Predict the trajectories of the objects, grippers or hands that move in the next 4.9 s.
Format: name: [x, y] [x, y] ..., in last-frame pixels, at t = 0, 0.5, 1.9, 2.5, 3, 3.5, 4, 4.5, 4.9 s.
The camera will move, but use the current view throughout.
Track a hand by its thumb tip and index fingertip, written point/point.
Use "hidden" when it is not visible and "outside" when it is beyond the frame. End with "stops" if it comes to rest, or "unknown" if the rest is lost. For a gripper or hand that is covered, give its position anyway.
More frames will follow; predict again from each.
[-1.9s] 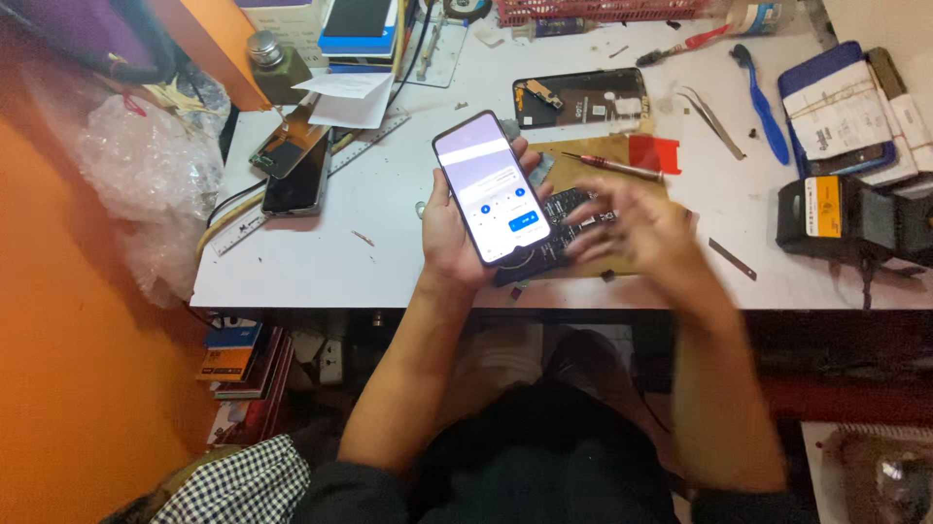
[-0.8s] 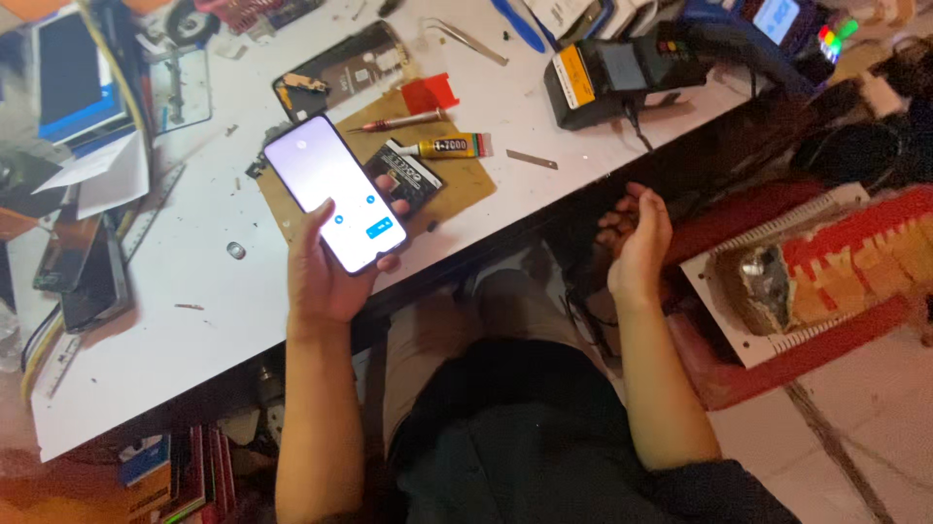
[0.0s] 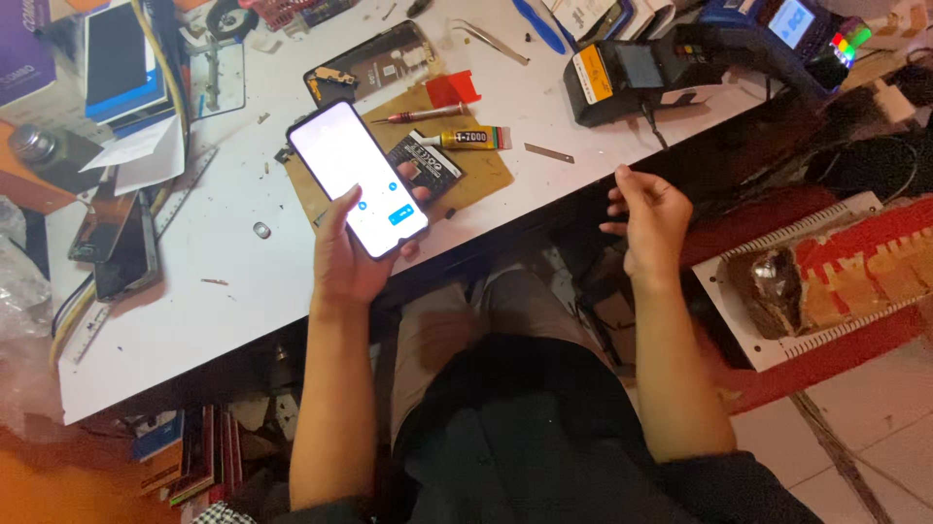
black smartphone with lit screen: [359, 179] [326, 176] [338, 201] [285, 208] [262, 205] [266, 207] [265, 207] [273, 212] [260, 217]
left hand: [358, 195]/[402, 173] [331, 200]/[361, 165] [355, 235]/[381, 203] [357, 237]/[327, 212] [353, 236]/[322, 215] [357, 236]/[334, 218] [360, 239]/[330, 222] [357, 261]/[335, 248] [370, 270]/[327, 267]
right hand: [621, 174]/[622, 188] [618, 169]/[620, 170] [409, 211]/[392, 198] [384, 206]/[386, 192] [356, 218]/[358, 205] [353, 221]/[355, 209] [355, 224]/[356, 212] [354, 238]/[360, 243] [344, 253]/[354, 265]

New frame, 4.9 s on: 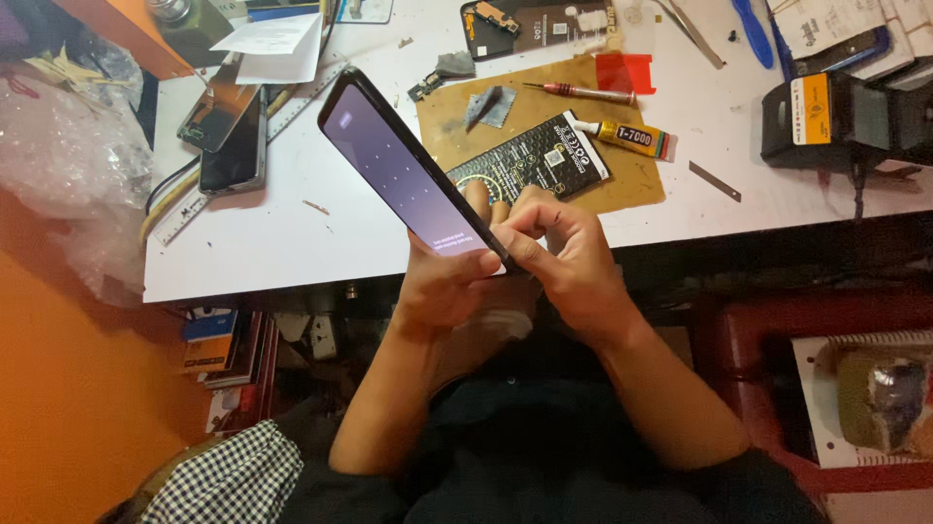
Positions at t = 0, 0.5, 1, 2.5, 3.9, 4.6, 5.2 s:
black smartphone with lit screen: [418, 172] [419, 182] [441, 176] [447, 186] [461, 185] stops
left hand: [520, 268]/[470, 248] [529, 275]/[489, 219] [495, 236]/[502, 190] [438, 166]/[459, 161] [458, 168]/[474, 170] stops
right hand: [492, 238]/[495, 252] [483, 242]/[520, 238] [518, 246]/[527, 229] [790, 234]/[769, 246] [777, 210]/[774, 197] [767, 196]/[783, 200] [774, 207]/[765, 205]

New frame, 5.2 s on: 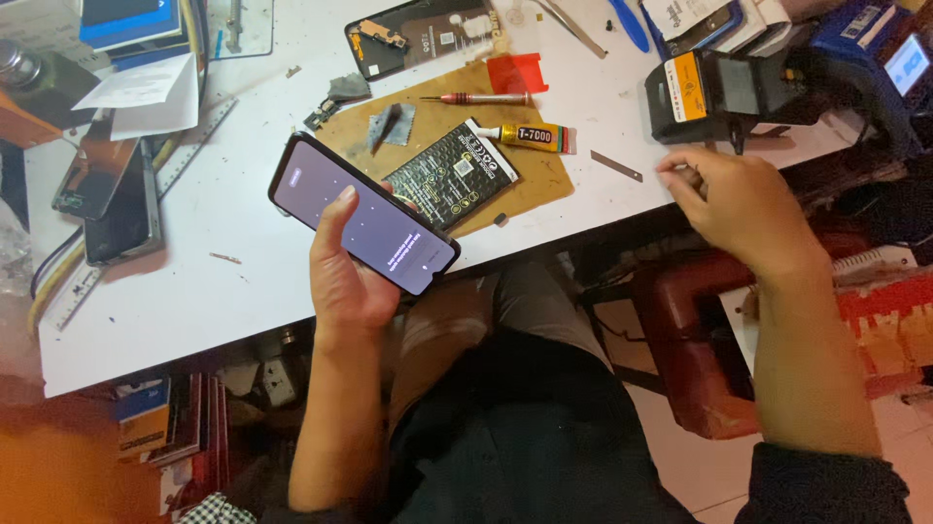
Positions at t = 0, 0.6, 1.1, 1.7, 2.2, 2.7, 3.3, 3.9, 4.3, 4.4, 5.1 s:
black smartphone with lit screen: [364, 214] [371, 213] [365, 216] [366, 221] [399, 237] [367, 252] [361, 251] [366, 248] [362, 250] [366, 249] [371, 260]
left hand: [356, 199]/[373, 194] [364, 198]/[382, 192] [357, 200]/[382, 197] [361, 206]/[373, 200] [388, 216]/[400, 203] [322, 206]/[358, 185] [318, 207]/[366, 181] [317, 204]/[373, 184] [321, 203]/[372, 184] [336, 205]/[361, 185] [345, 215]/[374, 193]
right hand: [668, 185]/[662, 184] [662, 179]/[663, 184] [656, 186]/[653, 173] [695, 198]/[693, 207] [575, 169]/[604, 156] [371, 205]/[363, 174] [370, 196]/[352, 174] [371, 192]/[354, 170] [369, 197]/[351, 172] [370, 200]/[352, 175] [370, 182]/[372, 175]

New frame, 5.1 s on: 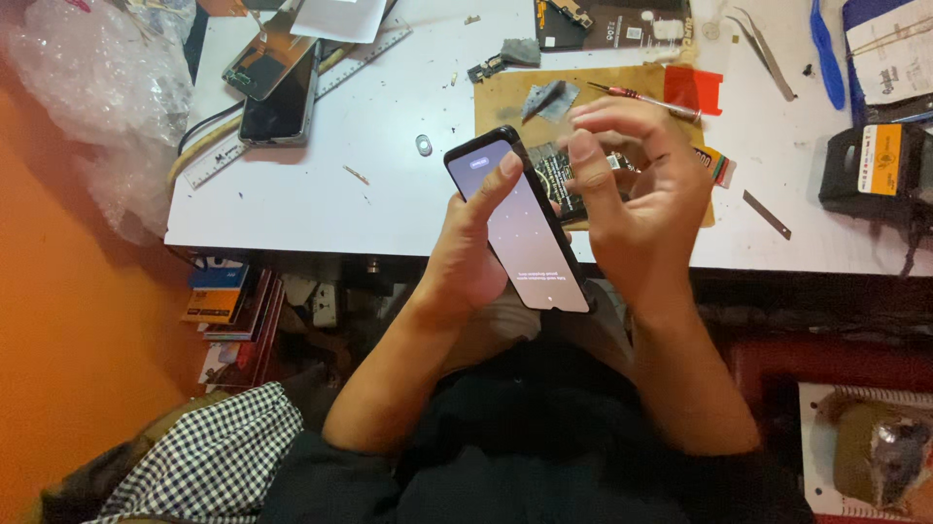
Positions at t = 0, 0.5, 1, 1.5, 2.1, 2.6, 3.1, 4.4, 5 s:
black smartphone with lit screen: [518, 220] [513, 221] [510, 240] [516, 270] [532, 257] [522, 228] [504, 134] [507, 154] [507, 158]
thin metal cutter blade: [767, 214] [767, 214] [767, 214] [767, 214] [767, 214] [767, 214] [767, 214] [774, 211] [769, 175]
left hand: [519, 168]/[540, 157] [518, 171]/[534, 155] [511, 191]/[550, 176] [491, 230]/[549, 218] [561, 247]/[569, 237] [590, 236]/[575, 192] [451, 130]/[547, 112] [484, 147]/[527, 134] [488, 153]/[529, 129]
right hand: [582, 142]/[580, 136] [537, 193]/[552, 139] [545, 163]/[551, 177] [521, 187]/[523, 209] [618, 138]/[529, 158] [628, 171]/[589, 177] [589, 205]/[575, 187] [816, 261]/[805, 243] [839, 242]/[806, 196]

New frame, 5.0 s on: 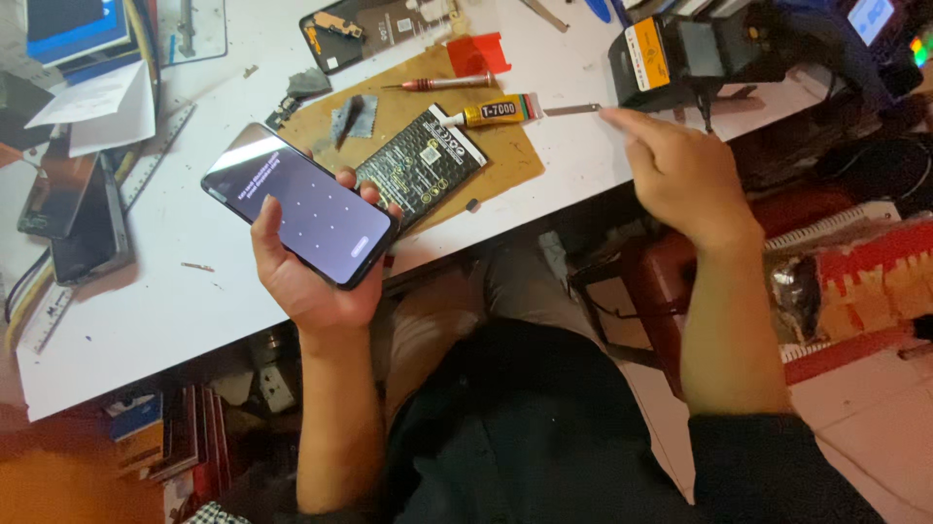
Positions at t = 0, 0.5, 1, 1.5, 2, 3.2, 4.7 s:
black smartphone with lit screen: [300, 204] [292, 198] [312, 188] [320, 189] [324, 190] [320, 191] [307, 196]
left hand: [275, 209]/[311, 168] [270, 201]/[304, 164] [296, 187]/[339, 168] [306, 185]/[352, 170] [313, 187]/[354, 173] [314, 190]/[353, 177] [304, 196]/[350, 181]
right hand: [640, 149]/[604, 119] [637, 169]/[625, 143] [639, 173]/[621, 156] [616, 160]/[622, 166] [636, 149]/[639, 149] [625, 165]/[625, 150] [636, 159]/[639, 160]

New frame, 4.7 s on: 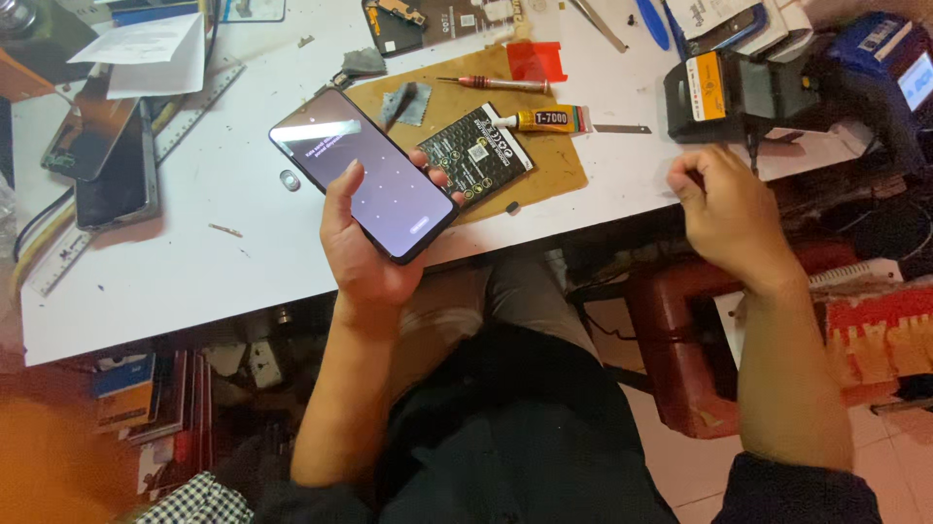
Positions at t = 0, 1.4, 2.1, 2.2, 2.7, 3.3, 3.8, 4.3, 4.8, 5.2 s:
black smartphone with lit screen: [362, 173] [298, 161] [296, 161] [296, 163] [301, 164] [275, 194] [336, 160] [346, 165] [331, 213] [317, 224]
left hand: [360, 172]/[405, 165] [393, 207]/[373, 172] [394, 203]/[381, 176] [396, 206]/[375, 181] [402, 218]/[377, 212] [369, 274]/[341, 244] [428, 221]/[410, 198] [324, 198]/[390, 149] [305, 173]/[342, 203] [328, 213]/[327, 205]
right hand: [678, 184]/[680, 185] [427, 168]/[446, 164] [415, 167]/[432, 164] [415, 167]/[432, 165] [416, 173]/[434, 177] [382, 240]/[398, 242] [434, 219]/[423, 228] [440, 211]/[452, 238] [430, 337]/[419, 314] [678, 233]/[653, 244]

